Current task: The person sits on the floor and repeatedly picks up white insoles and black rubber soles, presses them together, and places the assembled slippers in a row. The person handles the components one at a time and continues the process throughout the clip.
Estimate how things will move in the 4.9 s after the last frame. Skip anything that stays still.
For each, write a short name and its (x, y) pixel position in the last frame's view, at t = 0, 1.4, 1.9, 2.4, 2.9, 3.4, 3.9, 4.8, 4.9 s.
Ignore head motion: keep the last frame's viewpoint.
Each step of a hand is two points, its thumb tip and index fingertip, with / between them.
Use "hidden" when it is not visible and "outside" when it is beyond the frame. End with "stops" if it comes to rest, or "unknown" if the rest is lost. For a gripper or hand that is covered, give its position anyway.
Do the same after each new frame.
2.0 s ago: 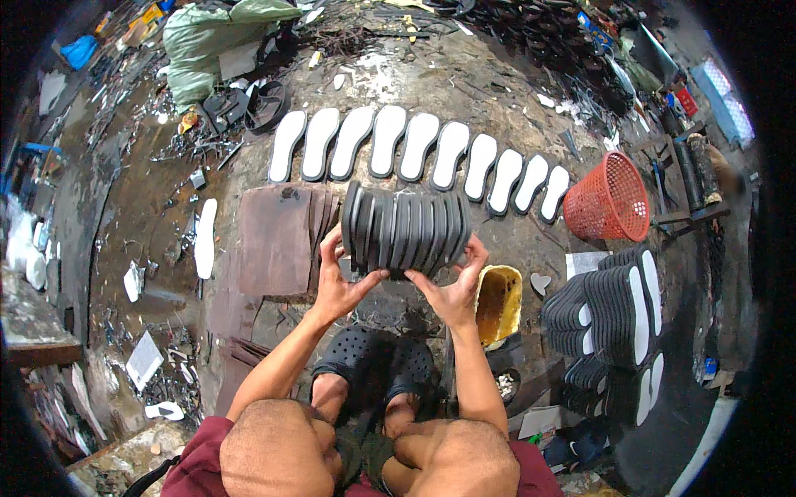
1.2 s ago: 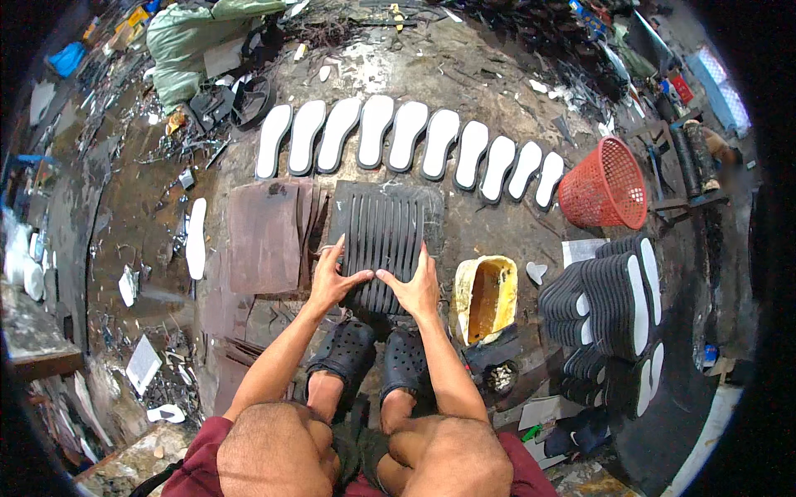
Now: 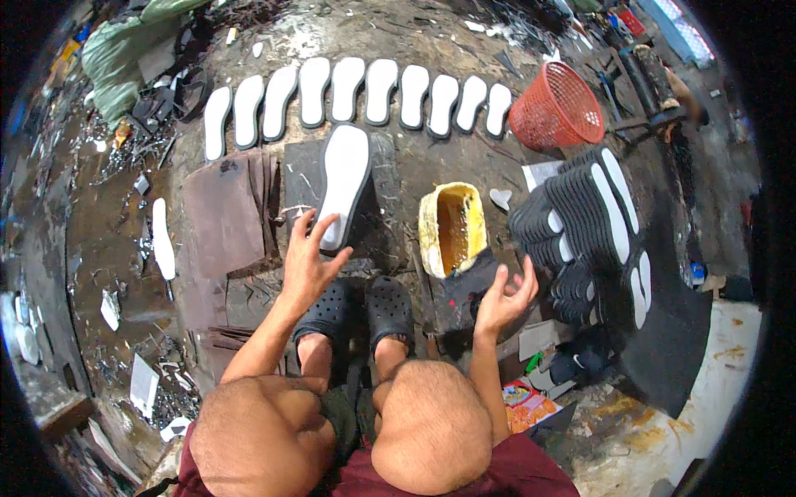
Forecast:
black rectangular glue spreader: (471, 282) (320, 141) (309, 197) (368, 126) (349, 112) (354, 190) (334, 173) (364, 229) (394, 203)
left hand: (349, 253)/(334, 215) (355, 249)/(340, 226) (355, 260)/(323, 235) (355, 264)/(291, 225) (352, 251)/(307, 207) (351, 249)/(305, 205) (352, 247)/(299, 205) (355, 274)/(293, 231) (361, 276)/(295, 230)
right hand: (498, 264)/(519, 256) (335, 149)/(318, 149) (336, 206)/(318, 194) (388, 151)/(374, 130) (375, 116)/(353, 117) (384, 191)/(365, 178) (368, 191)/(349, 172) (375, 260)/(357, 243) (417, 229)/(417, 203)

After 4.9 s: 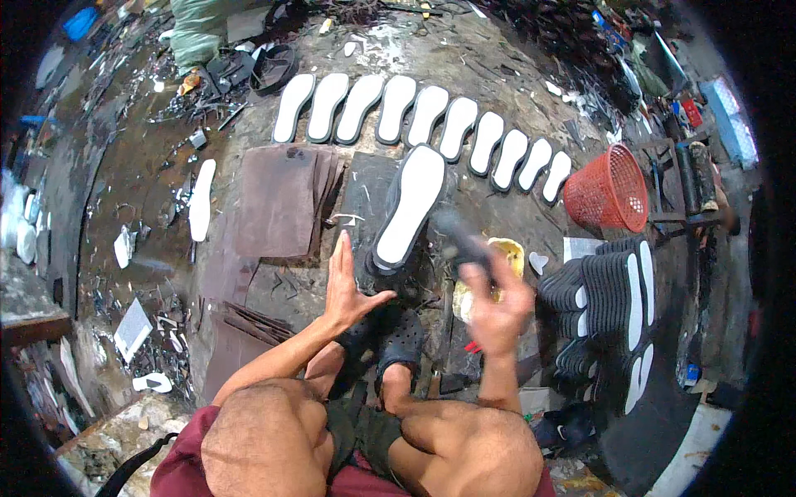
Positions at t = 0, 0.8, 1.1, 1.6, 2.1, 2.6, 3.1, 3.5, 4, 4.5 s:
black rectangular glue spreader: (463, 241) (529, 249) (517, 241) (471, 213) (486, 232) (494, 239) (539, 257) (493, 278) (566, 299) (430, 164)
black sole with white insole: (410, 205) (370, 154) (340, 183) (307, 145) (295, 91) stops
black sole with white insole: hidden hidden hidden (347, 199) (347, 199) (347, 199) (345, 198) (343, 191) (415, 203) (407, 202)
left hand: (391, 294)/(344, 233) (347, 206)/(314, 162) (330, 234)/(295, 176) (287, 200)/(299, 174) (301, 116)/(273, 102) (298, 132)/(281, 117) (346, 244)/(337, 208) (336, 232)/(325, 196) (404, 262)/(399, 240) (390, 275)/(383, 249)
right hand: (469, 269)/(477, 246) (530, 258)/(534, 250) (517, 250)/(524, 242) (472, 224)/(484, 205) (488, 239)/(500, 221) (494, 245)/(507, 227) (535, 264)/(550, 257) (493, 282)/(509, 270) (572, 314)/(578, 301) (429, 173)/(443, 161)

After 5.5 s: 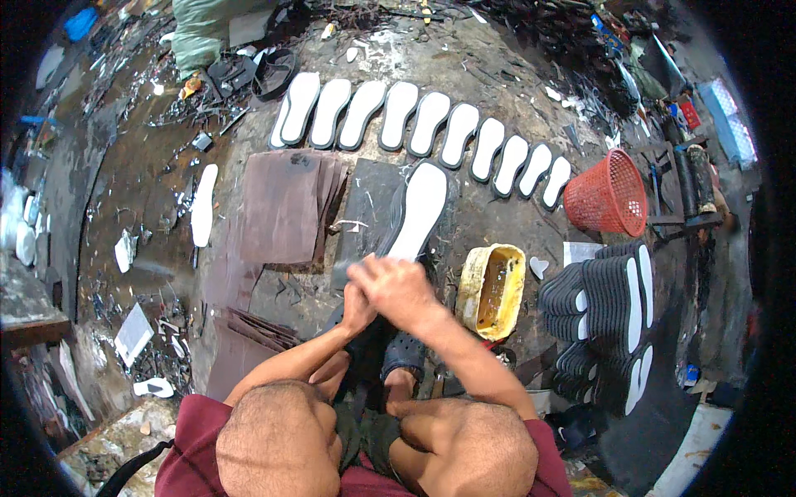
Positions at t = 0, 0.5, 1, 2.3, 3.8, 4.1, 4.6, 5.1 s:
black rectangular glue spreader: (348, 270) (425, 172) (420, 223) (400, 281) (419, 150) (398, 181) (356, 253) (412, 189)
left hand: (390, 288)/(376, 258) (402, 283)/(364, 228) (400, 282)/(370, 230) (347, 251)/(335, 226) (397, 282)/(393, 258) (402, 281)/(396, 255) (323, 248)/(318, 223) (404, 283)/(373, 226)
right hand: (374, 283)/(359, 269) (458, 184)/(437, 173) (452, 240)/(433, 225) (431, 304)/(419, 277) (428, 160)/(427, 148) (405, 188)/(390, 180) (377, 269)/(368, 254) (446, 190)/(421, 179)

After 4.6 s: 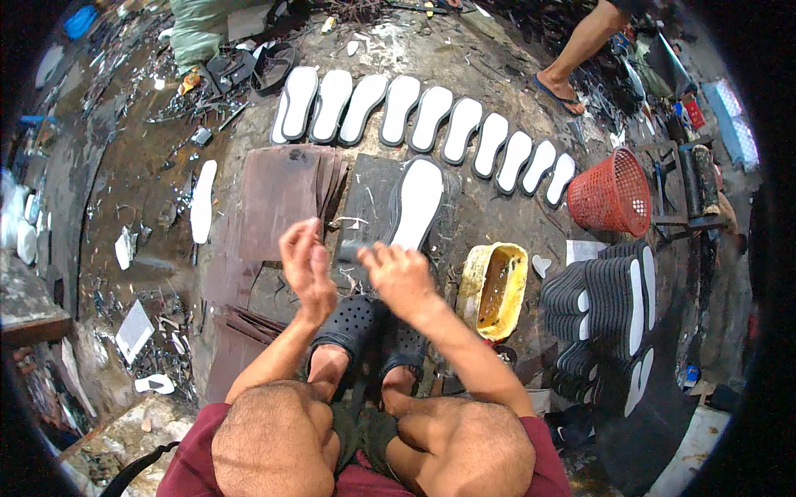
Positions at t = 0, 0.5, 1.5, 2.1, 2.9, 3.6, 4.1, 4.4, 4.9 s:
black rectangular glue spreader: (354, 251) (413, 186) (432, 223) (396, 263) (474, 236) (431, 237) (430, 244) stops
black sole with white insole: (417, 209) (417, 209) (417, 209) (417, 209) (415, 207) (391, 202) (359, 124) (371, 95) (371, 106)
left hand: (320, 247)/(315, 221) (404, 281)/(373, 223) (399, 272)/(363, 216) (367, 269)/(350, 211) (409, 269)/(385, 224) (371, 266)/(354, 215) (350, 188)/(320, 144) (370, 133)/(347, 97) (373, 236)/(349, 203)
right hand: (376, 267)/(367, 252) (447, 187)/(422, 175) (438, 237)/(439, 211) (421, 286)/(405, 266) (478, 243)/(486, 229) (444, 238)/(422, 229) (442, 246)/(437, 238) (448, 252)/(444, 239) (443, 245)/(437, 239)

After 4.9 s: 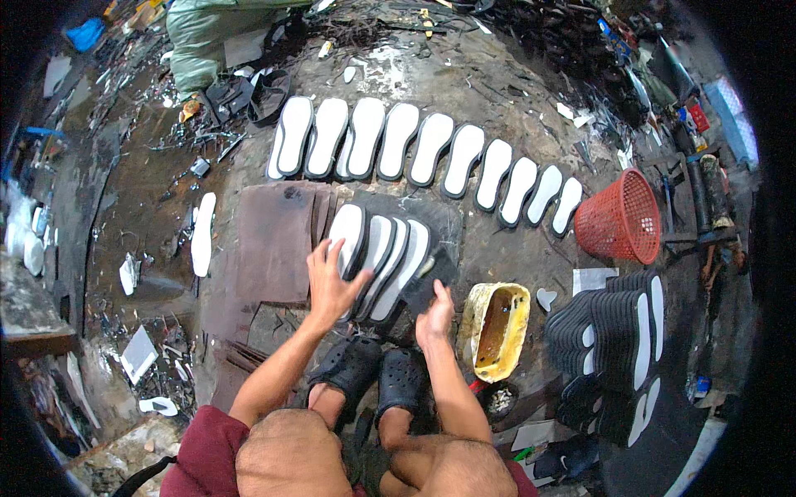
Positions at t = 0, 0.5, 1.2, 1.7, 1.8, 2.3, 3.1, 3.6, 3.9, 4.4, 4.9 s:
stack of black soles with white insoles: (382, 265) (365, 266) (386, 264) (409, 271) (409, 270) (420, 276) (414, 268) stops
black rectangular glue spreader: (429, 281) (393, 268) (425, 271) (438, 291) (432, 287) (497, 315) (516, 382) (512, 240) (437, 214) (420, 202) (371, 287)
black sole with white insole: (345, 247) (333, 248) (347, 274) stops
black sole with white insole: hidden hidden (362, 260) (395, 263) (396, 260) (419, 265) (416, 259) stops
left hand: (365, 274)/(339, 241) (350, 277)/(329, 249) (360, 268)/(342, 250) (398, 275)/(373, 256) (397, 272)/(370, 251) (422, 277)/(385, 242) (396, 320)/(387, 276) (398, 325)/(376, 281) (401, 317)/(383, 285) (402, 318)/(387, 286) (311, 273)/(311, 262)
right hand: (438, 280)/(433, 272) (402, 267)/(394, 252) (435, 266)/(425, 256) (450, 292)/(446, 280) (447, 287)/(439, 274) (504, 322)/(512, 304) (524, 391)/(529, 376) (518, 242)/(527, 222) (434, 227)/(448, 212) (439, 216)/(421, 201) (394, 293)/(375, 282)

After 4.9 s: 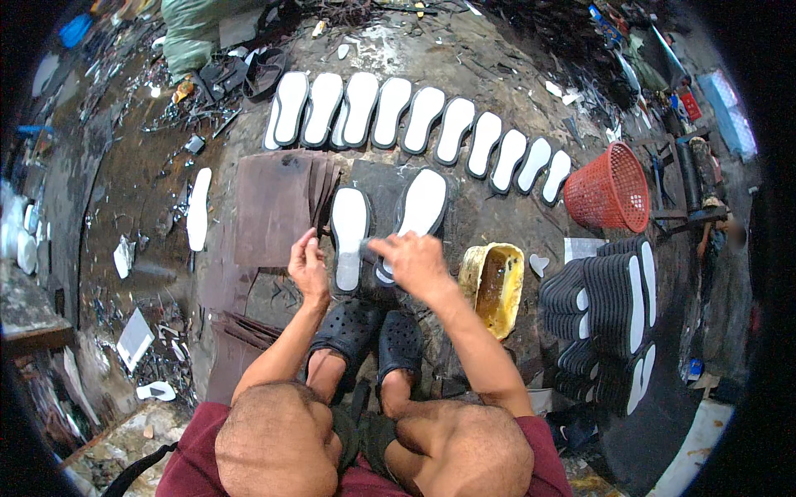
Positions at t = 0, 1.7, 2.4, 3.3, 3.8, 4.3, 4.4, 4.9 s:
black rectangular glue spreader: (372, 250) (434, 211) (389, 272) (488, 236) (450, 248) (426, 245) (426, 240) (478, 236)
black sole with white insole: (418, 215) (418, 215) (418, 215) (411, 213) (397, 188) (373, 157) (378, 124) (390, 109)
left hand: (312, 240)/(312, 229) (399, 281)/(372, 226) (344, 251)/(339, 229) (399, 259)/(365, 197) (379, 236)/(356, 189) (368, 205)/(335, 163) (383, 171)/(344, 125) (397, 181)/(386, 156)
right hand: (395, 255)/(376, 245) (443, 224)/(443, 199) (402, 290)/(386, 273) (490, 242)/(497, 226) (456, 247)/(455, 236) (432, 242)/(428, 227) (438, 241)/(435, 225) (481, 238)/(485, 221)

